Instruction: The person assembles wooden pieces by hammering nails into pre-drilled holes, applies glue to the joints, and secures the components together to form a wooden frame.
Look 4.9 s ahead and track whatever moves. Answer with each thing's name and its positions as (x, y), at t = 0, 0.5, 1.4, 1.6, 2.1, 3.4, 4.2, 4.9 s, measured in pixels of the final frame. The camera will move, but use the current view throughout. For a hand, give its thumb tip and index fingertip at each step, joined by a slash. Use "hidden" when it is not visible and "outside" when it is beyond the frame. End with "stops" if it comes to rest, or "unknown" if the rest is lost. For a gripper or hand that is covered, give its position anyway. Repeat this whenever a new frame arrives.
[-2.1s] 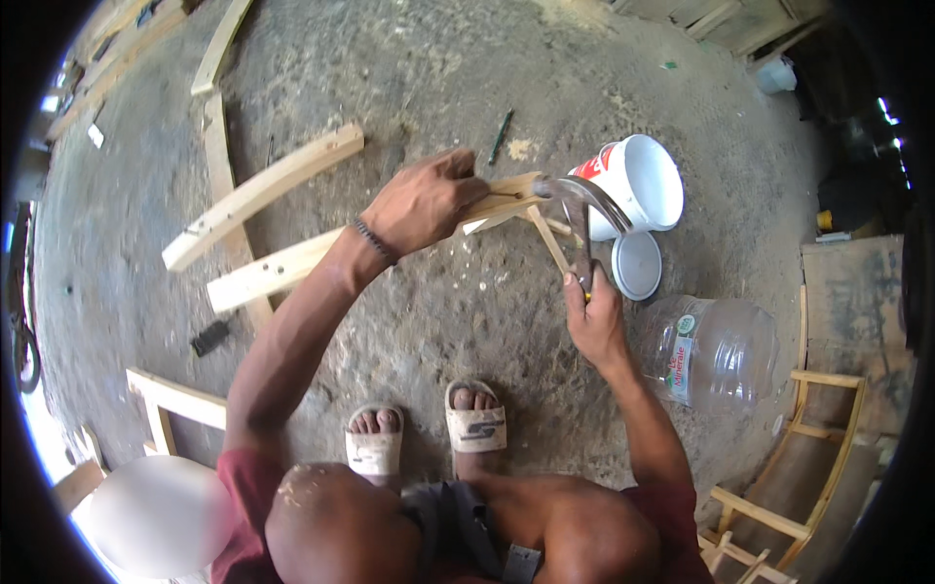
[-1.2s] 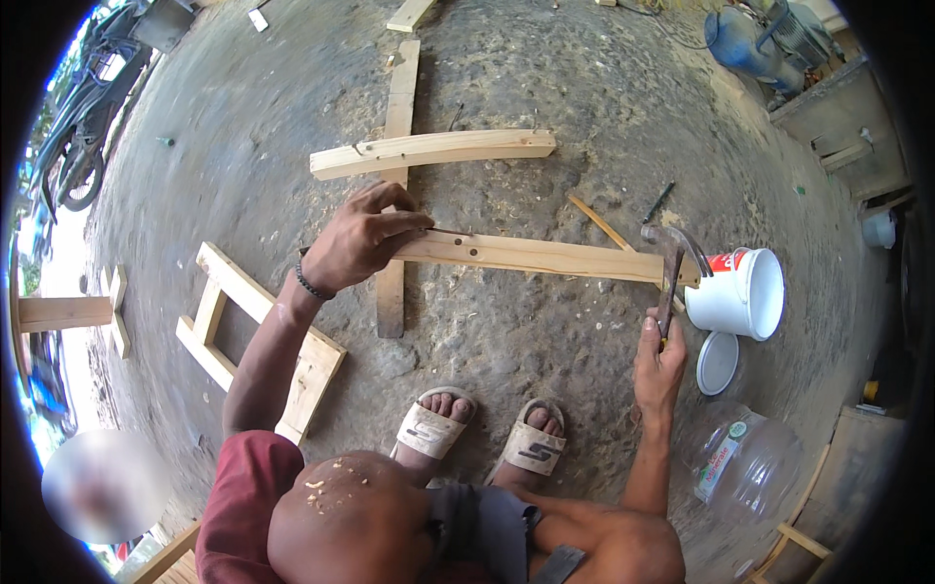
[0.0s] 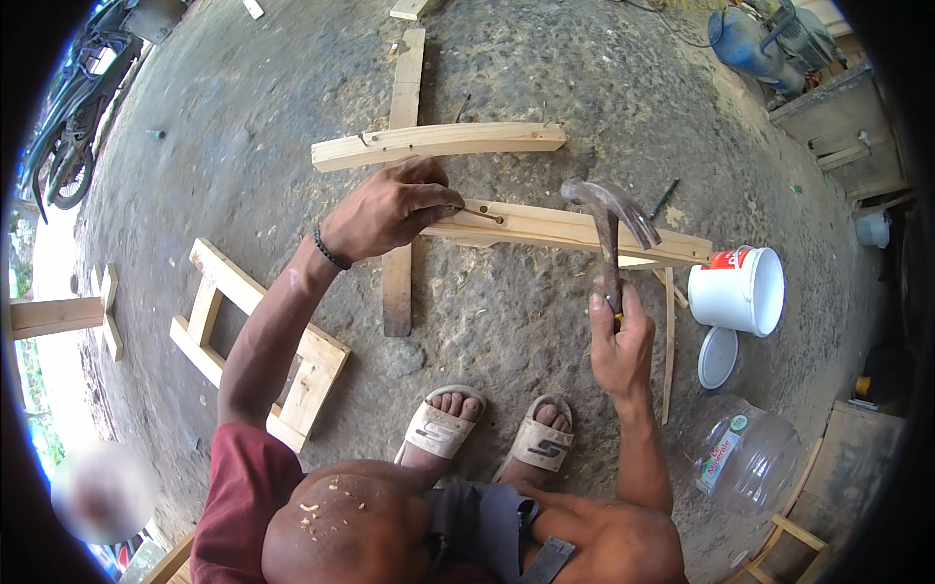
claw hammer: (608, 245) (624, 210) (589, 257) (599, 264) (635, 239) (612, 243) (613, 248) hidden
curved wooden rail with two crosspieces: (555, 229) (548, 227) (551, 241) (560, 240) (591, 249) (597, 256) (581, 246) (589, 252)
long metal nail: (479, 215) (480, 211) (481, 223) (482, 223) (534, 236) (538, 243) (509, 225) (524, 231)
left hand: (450, 214)/(460, 203) (453, 213)/(460, 200) (454, 219)/(457, 202) (449, 223)/(453, 209) (497, 234)/(504, 220) (505, 234)/(507, 220) (476, 226)/(488, 212) (491, 229)/(495, 217)
right hand: (597, 297)/(599, 284) (615, 291)/(614, 265) (576, 311)/(580, 301) (585, 312)/(588, 305) (622, 281)/(623, 284) (601, 285)/(609, 284) (605, 299)/(609, 290) unknown

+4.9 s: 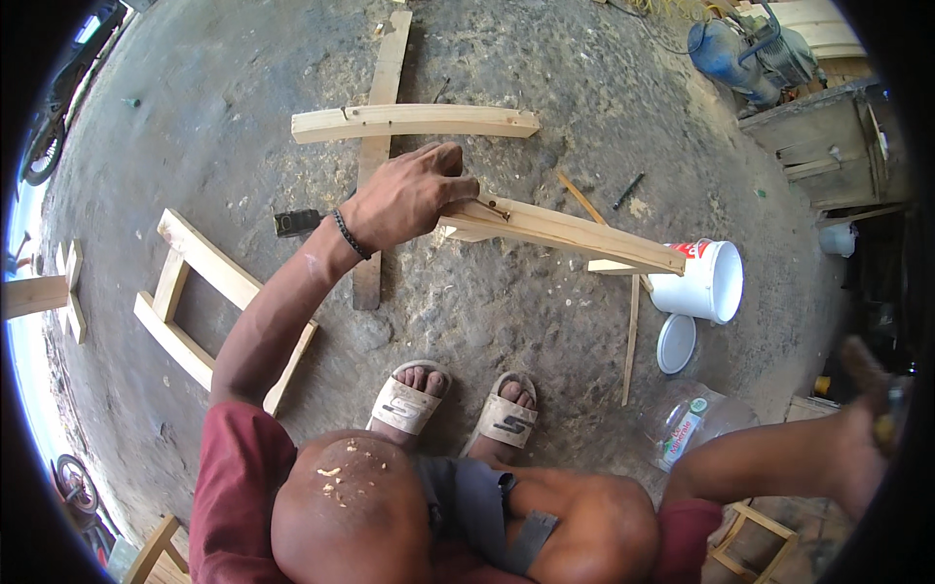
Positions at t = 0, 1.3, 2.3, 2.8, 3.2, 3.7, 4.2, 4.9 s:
claw hammer: (874, 387) (567, 246) (867, 366) (589, 238) (778, 268) (596, 267) (568, 369) (578, 382)
curved wooden rail with two crosspieces: (552, 229) (543, 230) (539, 225) (539, 231) (533, 232) (523, 224) (554, 220) (561, 282)
long metal nail: (491, 207) (468, 203) (473, 198) (467, 205) (465, 204) (453, 195) hidden hidden
left hand: (460, 204)/(464, 194) (431, 209)/(446, 193) (432, 202)/(451, 187) (431, 208)/(446, 193) (434, 208)/(442, 191) (424, 193)/(431, 180) (458, 216)/(465, 204) (466, 310)/(451, 271)
right hand: (870, 430)/(869, 403) (558, 281)/(549, 286) unknown

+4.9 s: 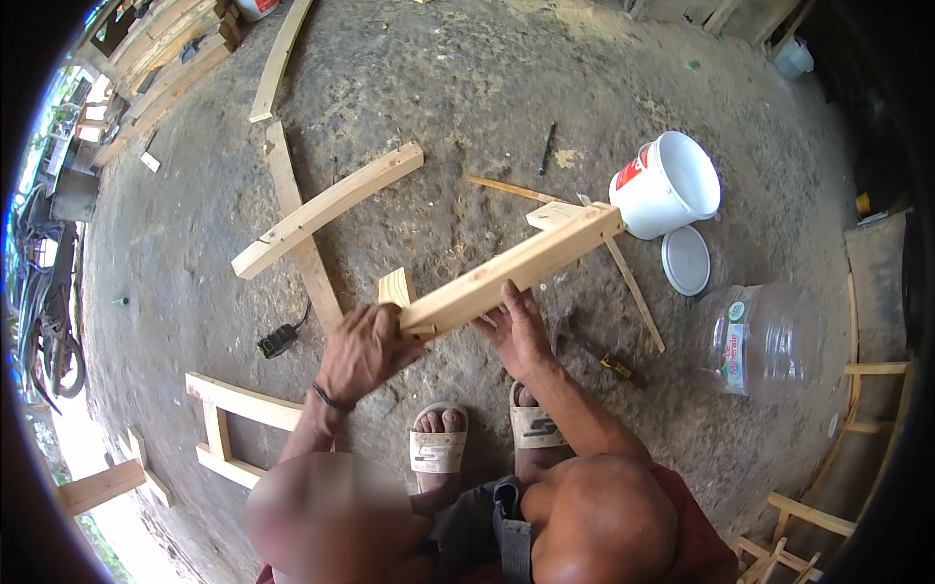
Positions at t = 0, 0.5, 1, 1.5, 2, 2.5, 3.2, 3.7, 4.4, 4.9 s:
curved wooden rail with two crosspieces: (504, 277) (537, 281) (436, 297) (424, 317) (503, 266) (480, 273) (525, 256) (522, 266) (536, 271) (537, 272)
long metal nail: hidden hidden (257, 309) (264, 305) (262, 265) (355, 224) (458, 194) (450, 205) (430, 210) (417, 214)
left hand: (425, 349)/(393, 323) (438, 399)/(405, 391) (359, 291)/(282, 237) (353, 283)/(305, 264) (274, 271)/(298, 264) (365, 233)/(388, 225) (457, 211)/(461, 210) (450, 225)/(453, 224) (431, 223)/(447, 225) (419, 221)/(433, 237)
right hand: (502, 286)/(497, 272) (501, 351)/(489, 277) (444, 358)/(443, 278) (442, 374)/(435, 294) (499, 285)/(487, 240) (501, 287)/(487, 250) (536, 271)/(533, 239) (534, 282)/(530, 250) (547, 314)/(555, 284) (670, 308)/(672, 304)

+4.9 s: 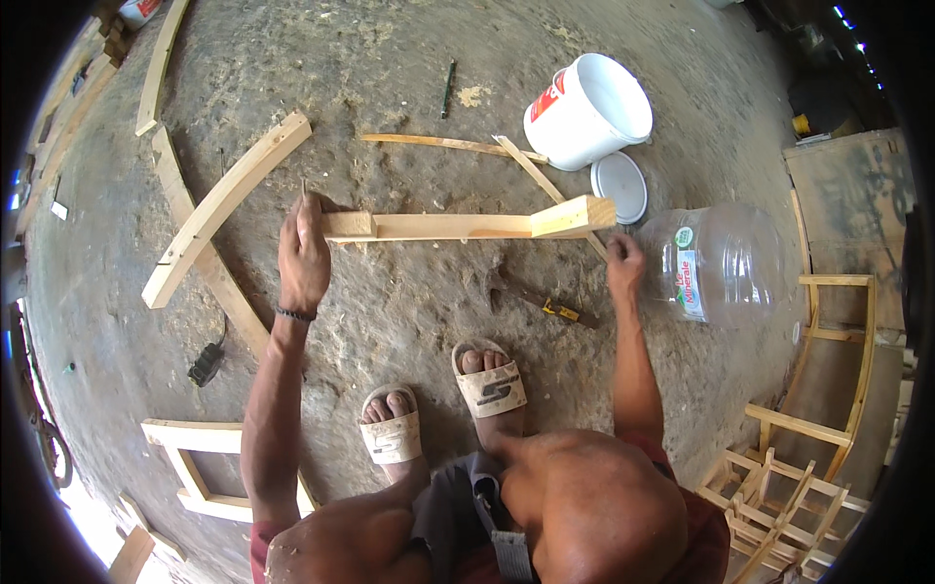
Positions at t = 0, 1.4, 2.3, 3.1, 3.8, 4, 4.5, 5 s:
thin flat wooden stick: (554, 193) (686, 124) (690, 193) (636, 206) (535, 242) (526, 237) (527, 195) (503, 176)
long metal nail: (304, 191) (291, 229) hidden (326, 264) (332, 254) stops
left hand: (306, 199)/(328, 212) (306, 236)/(328, 222) (285, 261)/(288, 235) (358, 281)/(340, 236) (362, 266)/(352, 237) stops
right hand: (611, 240)/(611, 235) (692, 135)/(690, 118) (686, 174)/(676, 167) (640, 221)/(626, 188) (544, 267)/(510, 235) (537, 259)/(497, 226) (541, 215)/(491, 188) (514, 188)/(461, 166)

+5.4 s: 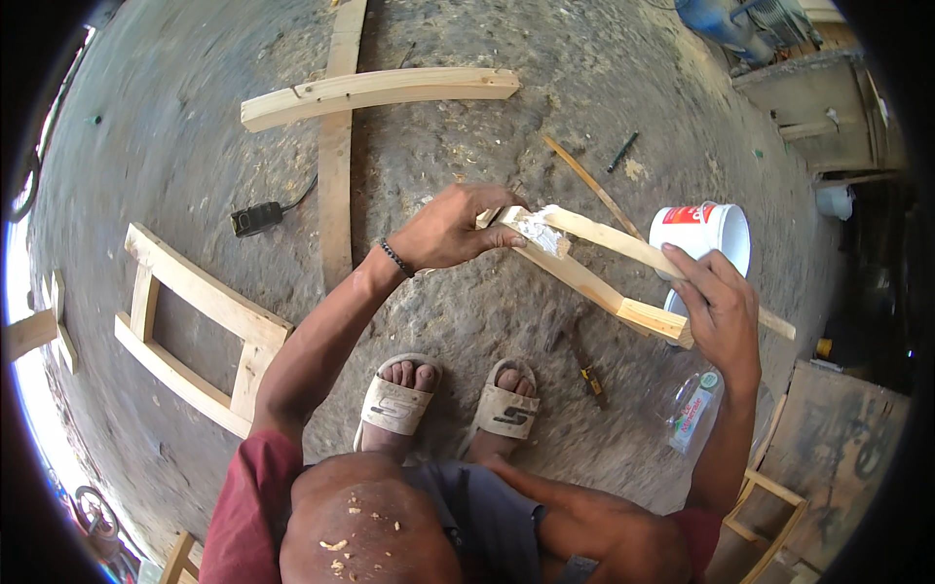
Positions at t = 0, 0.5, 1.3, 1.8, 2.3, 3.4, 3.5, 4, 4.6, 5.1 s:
thin flat wooden stick: (669, 264) (687, 248) (672, 240) (699, 269) (695, 385) (674, 397) (674, 398) (683, 405) (696, 407) (701, 405)
left hand: (519, 245)/(522, 212) (515, 243)/(522, 211) (521, 230)/(524, 200) (520, 228)/(521, 203) (503, 227)/(508, 202) (504, 222)/(507, 197) (504, 224)/(507, 198) (502, 219)/(505, 196) stops
right hand: (678, 286)/(669, 248) (704, 263)/(684, 226) (698, 252)/(678, 230) (724, 289)/(713, 263) (690, 402)/(701, 384) (664, 424)/(674, 407) (664, 425)/(674, 408) (677, 418)/(687, 398) (695, 429)/(702, 406) (699, 421)/(704, 395)

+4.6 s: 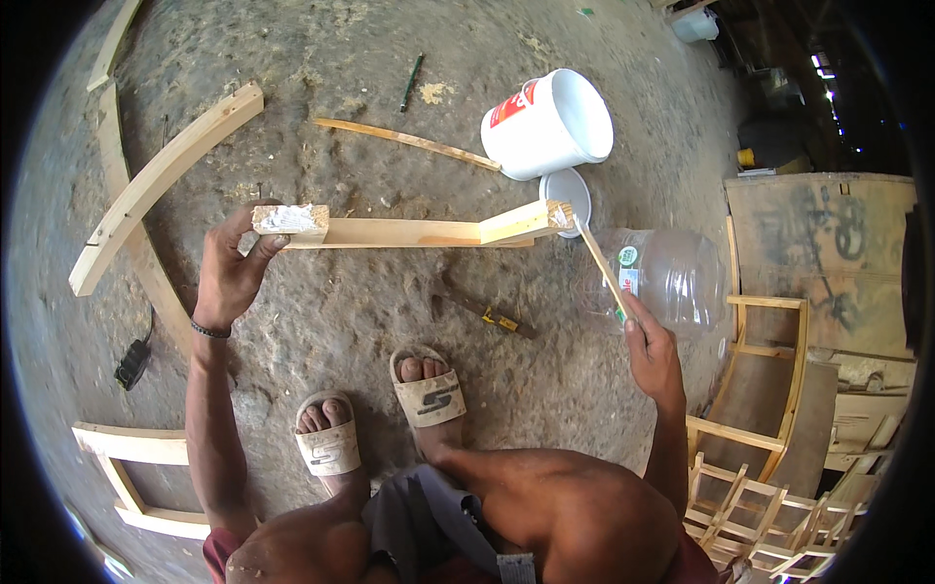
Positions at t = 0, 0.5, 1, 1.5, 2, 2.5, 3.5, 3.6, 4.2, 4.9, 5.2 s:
curved wooden rail with two crosspieces: (412, 232) (410, 233) (412, 233) (407, 235) (388, 242) (387, 244) (415, 235) (422, 235) (417, 234) (407, 235) (406, 234)
thin flat wooden stick: (621, 299) (625, 296) (601, 302) (593, 317) (462, 161) (496, 160) (633, 255) (635, 264) (623, 288) (605, 299) (594, 313)
right hand: (631, 323)/(628, 295) (631, 314)/(624, 283) (607, 320)/(602, 289) (604, 338)/(599, 306) (502, 166)/(426, 159) (522, 170)/(466, 157) (642, 284)/(634, 247) (639, 293)/(635, 258) (620, 303)/(619, 273) (603, 318)/(602, 288) (595, 324)/(595, 292)

